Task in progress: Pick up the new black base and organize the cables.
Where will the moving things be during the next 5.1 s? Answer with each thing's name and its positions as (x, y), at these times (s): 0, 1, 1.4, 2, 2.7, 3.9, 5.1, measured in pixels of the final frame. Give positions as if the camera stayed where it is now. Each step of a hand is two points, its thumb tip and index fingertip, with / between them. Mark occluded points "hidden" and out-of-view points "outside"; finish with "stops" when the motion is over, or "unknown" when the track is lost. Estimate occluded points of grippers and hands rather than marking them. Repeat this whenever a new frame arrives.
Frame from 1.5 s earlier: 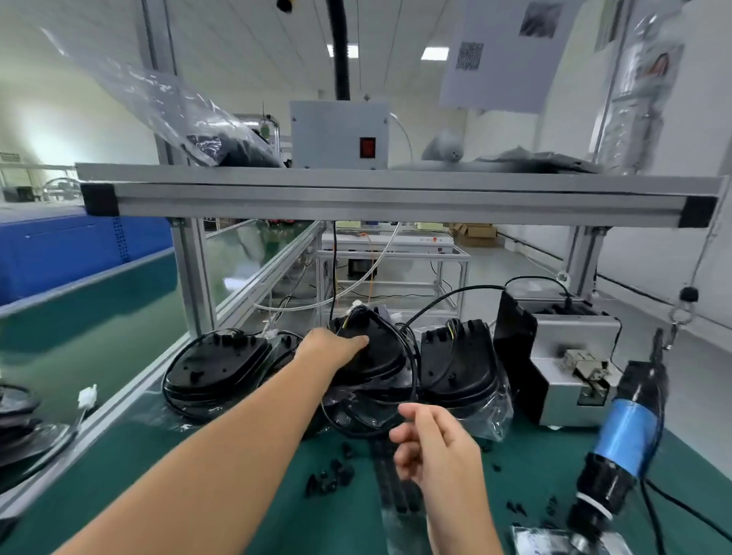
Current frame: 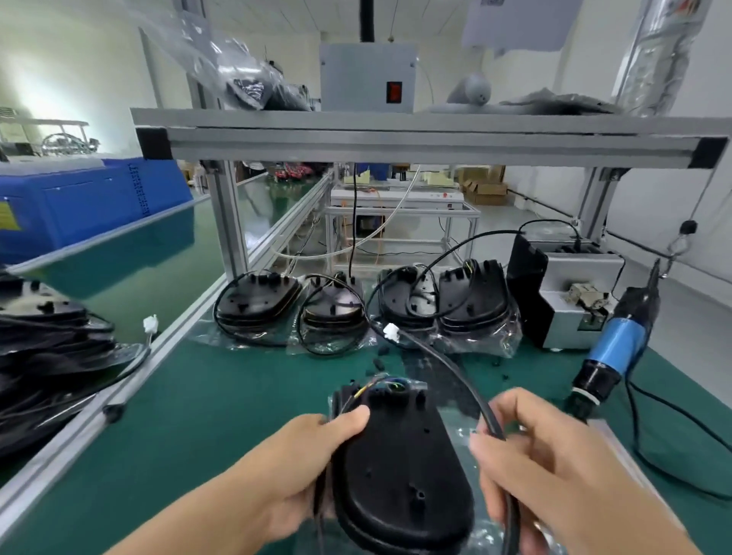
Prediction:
black base with cable: (400, 463) (366, 519) (425, 475) (362, 496) (401, 502) (391, 523) (387, 515)
left hand: (374, 415)/(385, 443) (295, 254)/(322, 260) (263, 254)/(296, 261) (295, 333)/(283, 354) (360, 371)/(360, 376) (391, 415)/(387, 416) (439, 361)/(441, 373)
right hand: (463, 433)/(472, 441) (283, 300)/(261, 315) (216, 315)/(217, 367) (340, 428)/(324, 401) (400, 420)/(377, 405) (385, 411)/(379, 409) (606, 341)/(593, 344)

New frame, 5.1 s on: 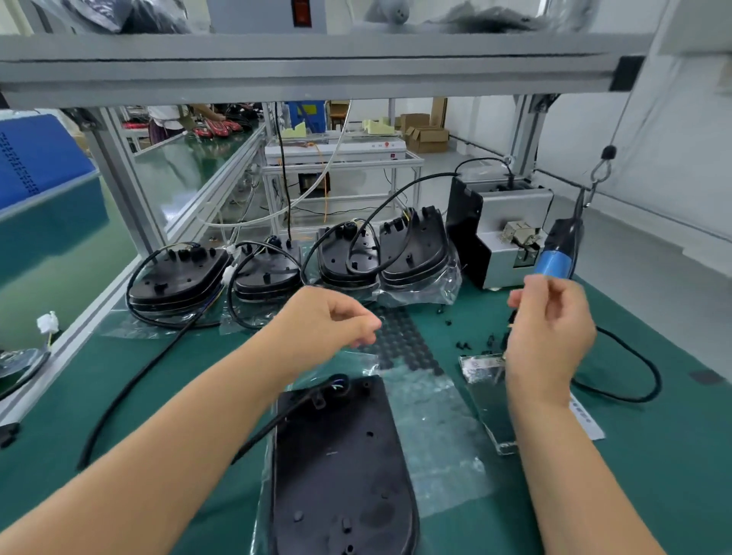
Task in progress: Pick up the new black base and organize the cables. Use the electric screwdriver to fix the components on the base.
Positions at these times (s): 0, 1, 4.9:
black base with cable: (341, 469) (341, 469) (367, 489)
small black cable clamp: (318, 399) hidden (310, 415)
left hand: (376, 319)/(380, 331) (465, 339)/(459, 334) (303, 402)/(307, 409)
right hand: (536, 277)/(524, 281) (526, 251)/(515, 277) unknown

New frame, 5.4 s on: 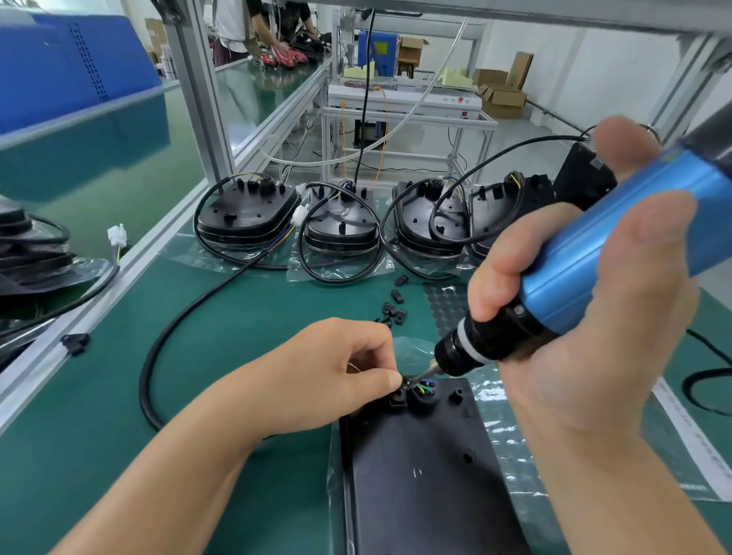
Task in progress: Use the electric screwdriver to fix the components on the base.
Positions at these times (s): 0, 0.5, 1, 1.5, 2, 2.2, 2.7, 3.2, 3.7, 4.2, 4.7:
blue electric screwdriver: hidden (521, 228) (480, 200) (480, 191) (458, 201) (446, 206) (470, 210) (687, 99) (731, 267) (710, 300) (710, 300)
clear sheet of black adhesive pads: (446, 309) (446, 309) (446, 309) (446, 309) (446, 309) (446, 309) (446, 309) (446, 309) (446, 309) (446, 309) (532, 327)
left hand: (398, 376)/(388, 386) (396, 377)/(382, 389) (399, 378)/(388, 382) (396, 372)/(388, 375) (395, 378)/(385, 376) (393, 379)/(379, 382) (396, 379)/(389, 382) (401, 382)/(388, 388) (417, 379)/(399, 387) (457, 325)/(454, 320) (501, 347)/(501, 339)

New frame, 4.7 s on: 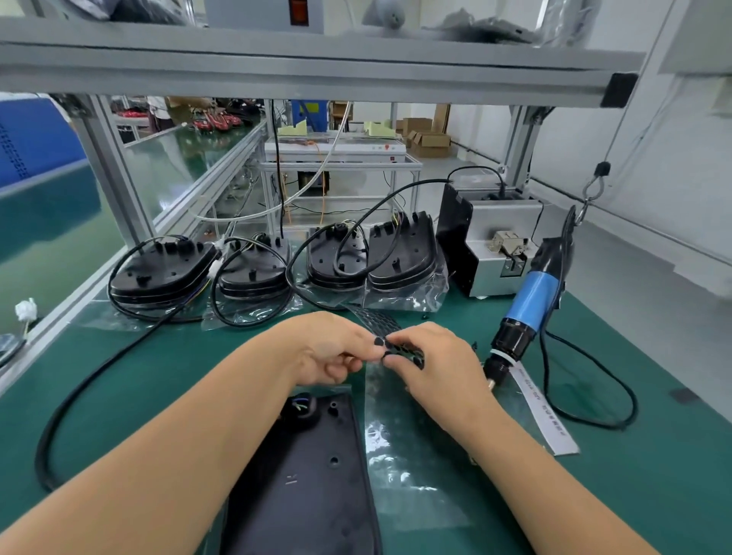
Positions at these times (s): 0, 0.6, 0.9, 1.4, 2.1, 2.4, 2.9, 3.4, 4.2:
clear sheet of black adhesive pads: (387, 338) (383, 347) (378, 353) (377, 350) (375, 344) (374, 345) (377, 343) (373, 336) (388, 351)
left hand: (382, 360)/(376, 353) (370, 353)/(381, 360) (369, 330)/(377, 353) (361, 341)/(372, 358) (360, 338)/(369, 357) (355, 332)/(361, 357) (358, 333)/(363, 349) (354, 341)/(362, 358) (308, 323)/(292, 353)
right hand: (384, 354)/(384, 334) (378, 349)/(373, 339) (374, 350)/(373, 345) (370, 350)/(372, 352) (371, 349)/(370, 356) (372, 352)/(372, 351) (360, 352)/(363, 348) (367, 357)/(359, 357) (336, 453)/(333, 469)

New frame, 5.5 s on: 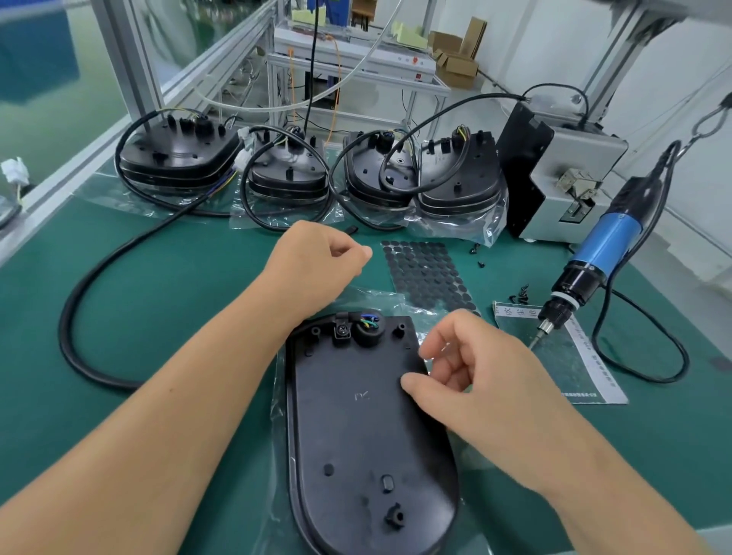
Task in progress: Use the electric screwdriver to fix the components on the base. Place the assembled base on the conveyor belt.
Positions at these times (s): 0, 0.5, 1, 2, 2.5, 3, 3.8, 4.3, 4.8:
black base with cable: (368, 429) (368, 429) (368, 429) (367, 426) (358, 492) (377, 460) (262, 332) (91, 257) hidden
left hand: (364, 243)/(359, 271) (364, 248)/(361, 274) (167, 240)/(140, 226) (165, 254)/(156, 266) (444, 272)/(459, 284) (429, 237)/(420, 241) (214, 273)/(233, 306) (55, 251)/outside unknown
right hand: (400, 377)/(415, 365) (398, 369)/(417, 363) (391, 342)/(413, 346) (400, 357)/(406, 369) outside/(343, 433) (419, 455)/(414, 542) (325, 307)/(331, 275) (162, 229)/(164, 209) (136, 254)/(127, 261)

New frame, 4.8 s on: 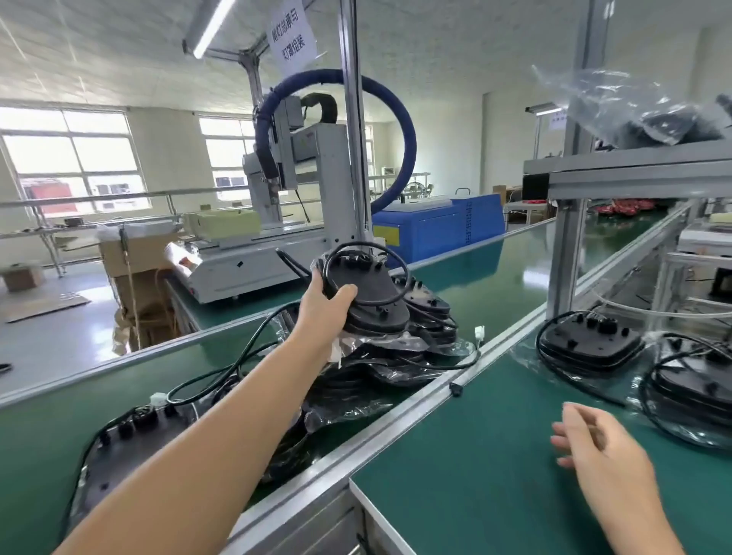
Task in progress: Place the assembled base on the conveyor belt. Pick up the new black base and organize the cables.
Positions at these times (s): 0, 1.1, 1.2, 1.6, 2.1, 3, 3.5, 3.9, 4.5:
black base with cable: (366, 295) (347, 304) (347, 304) hidden hidden hidden hidden hidden hidden
black base with cable: (592, 341) (592, 341) (592, 341) (595, 343) (592, 301) (613, 342) outside outside outside
left hand: (353, 286)/(328, 270) (497, 259)/(485, 229) (565, 299)/(540, 275) (608, 349)/(562, 352) (576, 281)/(567, 301) (578, 320)/(571, 350) outside (693, 454)/(705, 513) (666, 287)/(693, 310)
right hand: (565, 409)/(558, 412) (666, 429)/(651, 421) outside/(719, 443) outside outside (688, 418)/(680, 430) outside outside (602, 358)/(576, 385)

